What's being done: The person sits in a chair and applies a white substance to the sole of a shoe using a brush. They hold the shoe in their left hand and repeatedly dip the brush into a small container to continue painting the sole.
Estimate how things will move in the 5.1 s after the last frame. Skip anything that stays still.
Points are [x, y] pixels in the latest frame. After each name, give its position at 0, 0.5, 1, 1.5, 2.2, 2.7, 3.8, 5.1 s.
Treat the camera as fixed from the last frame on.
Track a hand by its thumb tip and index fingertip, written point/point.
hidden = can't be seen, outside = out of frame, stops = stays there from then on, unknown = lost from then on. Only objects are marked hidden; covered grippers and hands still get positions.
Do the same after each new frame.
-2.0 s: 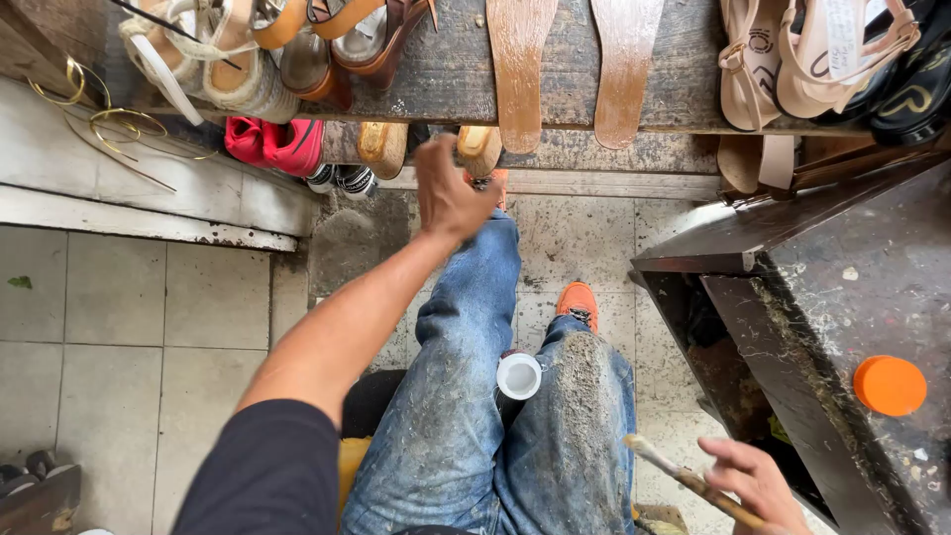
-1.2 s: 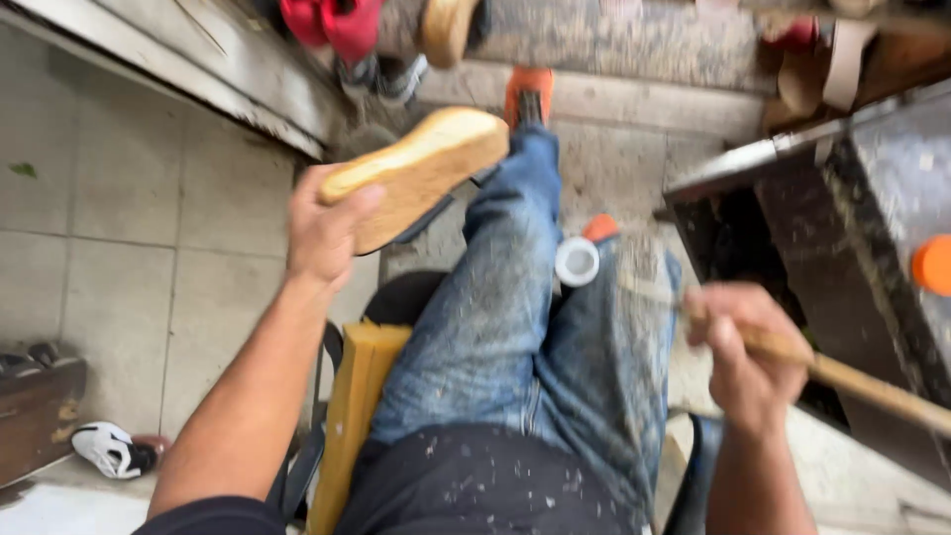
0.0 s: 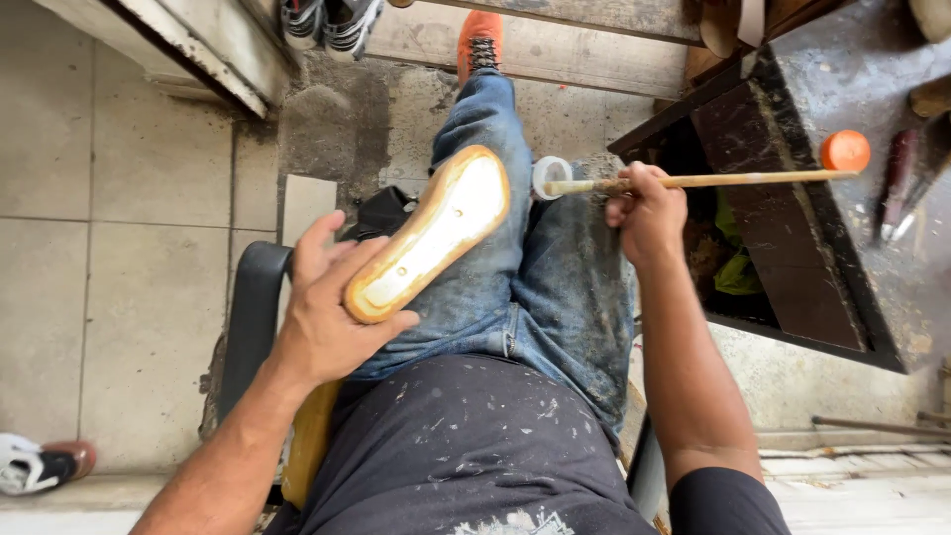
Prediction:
cork wedge sandal: [431, 235] [445, 242] [454, 241] [457, 243] stops
long wooden-handled brush: [698, 181] [637, 253] [658, 269] [640, 300] [632, 236] [641, 313] [666, 375] [671, 224]
left hand: [415, 317]/[380, 241] [434, 320]/[409, 243] [445, 315]/[422, 244] [444, 316]/[427, 239] [455, 312]/[429, 232] [463, 311]/[433, 230] [439, 312]/[423, 235] [440, 315]/[427, 243]
right hand: [634, 167]/[628, 177] [537, 274]/[568, 249] [538, 253]/[566, 248] [518, 294]/[561, 285] [534, 245]/[573, 231] [519, 325]/[544, 311] [518, 375]/[534, 372] [537, 222]/[562, 220]

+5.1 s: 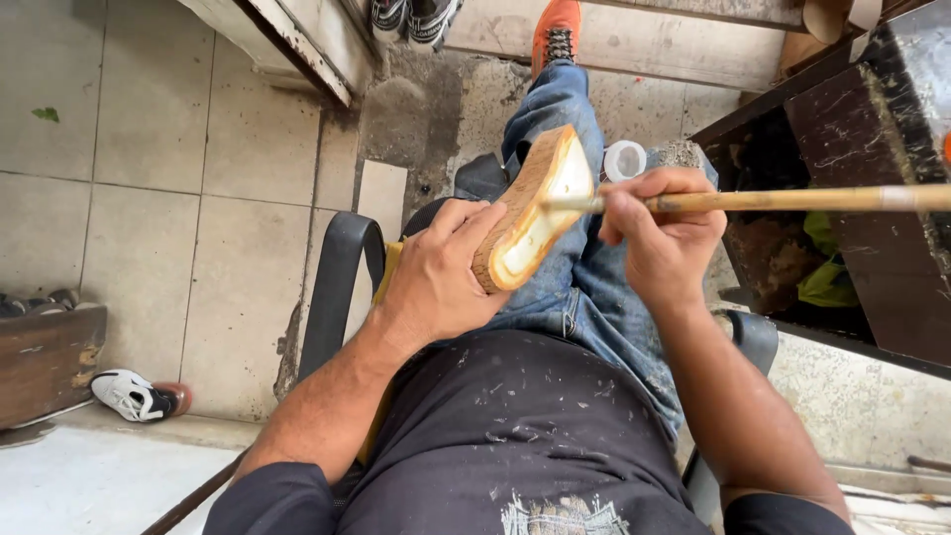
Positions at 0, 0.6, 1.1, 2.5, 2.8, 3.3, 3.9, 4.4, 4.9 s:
cork wedge sandal: [536, 208] [535, 197] [384, 206] [509, 231] stops
long wooden-handled brush: [758, 201] [739, 393] [864, 198] [690, 146] [678, 169] [719, 71] [680, 266] [701, 292] [724, 104]
left hand: [510, 282]/[503, 211] [512, 271]/[485, 205] [338, 199]/[346, 98] [491, 109]/[514, 138] [490, 108]/[514, 139] [496, 111]/[520, 136] [489, 115]/[517, 142] [483, 114]/[512, 141] [493, 108]/[516, 127]
right hand: [613, 195]/[639, 195] [567, 409]/[563, 382] [687, 172]/[678, 172] [555, 177]/[579, 168] [538, 185]/[559, 186] [563, 92]/[587, 86] [534, 239]/[541, 260] [535, 255]/[544, 263] [578, 125]/[607, 120]

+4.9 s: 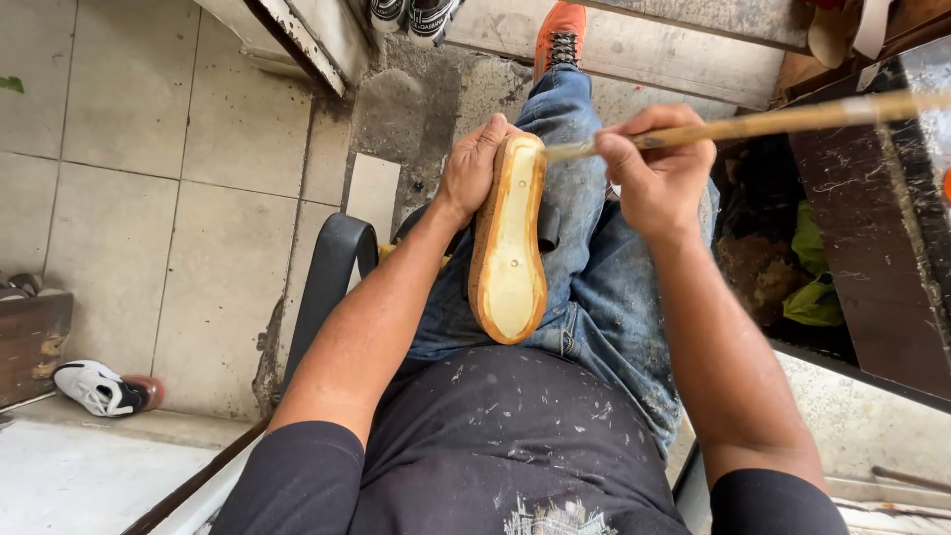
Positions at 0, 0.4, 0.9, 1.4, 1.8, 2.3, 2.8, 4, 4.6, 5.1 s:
cork wedge sandal: [510, 241] [512, 239] [515, 239] [510, 239] [498, 220] [504, 270] [521, 269] [493, 262] [529, 269] [533, 276]
long wooden-handled brush: [750, 126] [761, 83] [722, 243] [837, 215] [740, 185] [759, 182] [707, 247] [763, 215] [750, 273] [805, 216]
left hand: [505, 110]/[527, 131] [503, 118]/[527, 144] [508, 109]/[527, 130] [475, 231]/[503, 166] [476, 182]/[498, 169] [490, 223]/[501, 203] [496, 224]/[502, 198] [402, 215]/[470, 218] [532, 346]/[484, 243] [531, 352]/[487, 262]
right hand: [597, 136]/[627, 133] [590, 89]/[614, 87] [525, 237]/[533, 248] [710, 183]/[717, 178] [648, 175]/[653, 169] [726, 170]/[717, 182] [574, 268]/[607, 254] [598, 196]/[633, 201] [582, 274]/[628, 270] [674, 193]/[692, 201]

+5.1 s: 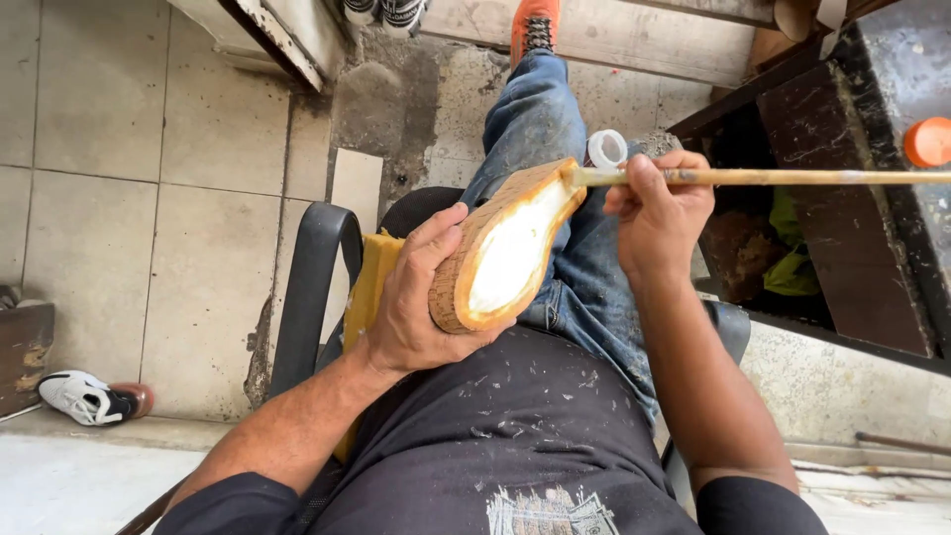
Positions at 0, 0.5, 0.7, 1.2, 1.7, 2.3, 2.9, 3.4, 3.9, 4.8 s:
cork wedge sandal: [508, 245] [517, 244] [505, 248] [508, 246] [504, 246] [510, 236] [512, 239] [499, 245] [484, 239] [424, 207]
long wooden-handled brush: [765, 177] [700, 359] [724, 187] [774, 153] [770, 191] [668, 397] [695, 369] [747, 188] [741, 171] [847, 175]
left hand: [511, 321]/[462, 233] [522, 320]/[487, 218] [514, 317]/[474, 226] [500, 328]/[454, 239] [497, 329]/[445, 241] [514, 311]/[472, 209] [525, 312]/[475, 213] [499, 321]/[450, 233] [466, 315]/[419, 227] [404, 257]/[379, 131]
right hand: [643, 163]/[661, 169] [559, 343]/[589, 352] [592, 188]/[632, 187] [631, 144]/[657, 149] [637, 153]/[658, 162] [537, 342]/[554, 351] [553, 374]/[577, 371] [606, 173]/[637, 182] [634, 162]/[651, 167] [712, 161]/[709, 151]

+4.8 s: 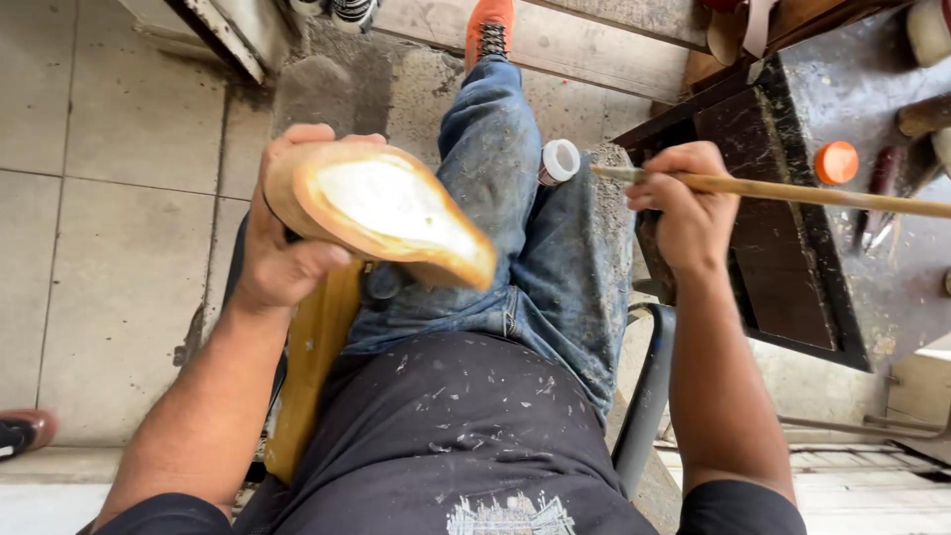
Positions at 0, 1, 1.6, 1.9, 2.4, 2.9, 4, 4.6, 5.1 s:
cork wedge sandal: [380, 214] [412, 227] [464, 241] [463, 238] [480, 255] [470, 257] [478, 266] [460, 261] [461, 275]
long wooden-handled brush: [773, 190] [696, 156] [706, 177] [724, 165] [734, 177] [714, 238] [716, 85] [722, 257] [754, 152]
left hand: [360, 267]/[331, 132] [331, 171]/[380, 131] [417, 191]/[457, 130] [421, 196]/[462, 129] [444, 154]/[496, 138] [420, 143]/[471, 146] [441, 154]/[499, 163] [399, 150]/[465, 159] [398, 173]/[486, 157]
right hand: [657, 174]/[654, 164] [641, 143]/[638, 153] [570, 183]/[610, 162] [587, 184]/[626, 167] [588, 193]/[643, 174] [576, 298]/[564, 304] [587, 94]/[638, 83] [584, 237]/[588, 253] [624, 162]/[677, 144]

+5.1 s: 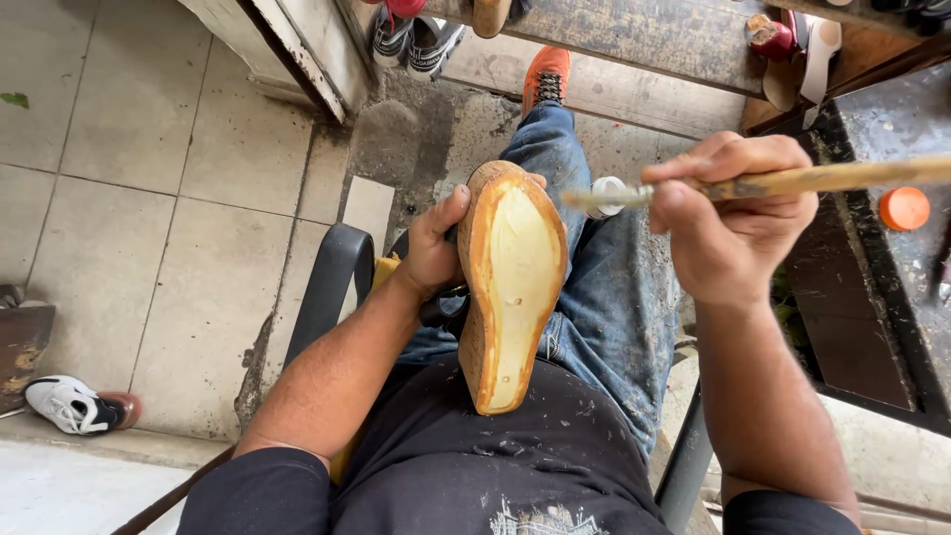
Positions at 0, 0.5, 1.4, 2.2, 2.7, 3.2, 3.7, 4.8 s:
cork wedge sandal: [510, 287] [521, 290] [512, 269] [514, 267] [524, 282] [515, 280] [497, 274] [497, 275]
long wooden-handled brush: [780, 181] [767, 110] [680, 289] [681, 384] [736, 150] [759, 248] [721, 347] [922, 161]
left hand: [462, 194]/[538, 185] [482, 199]/[541, 195] [483, 164]/[519, 172] [488, 163]/[517, 170] [488, 188]/[534, 199] [474, 185]/[516, 186] [447, 177]/[494, 174] [462, 161]/[506, 175]
right hand: [660, 189]/[708, 174] [655, 124]/[703, 114] [552, 282]/[555, 296] [536, 351]/[529, 365] [604, 161]/[635, 157] [635, 270]/[633, 270] [568, 361]/[564, 370] [653, 110]/[666, 112]

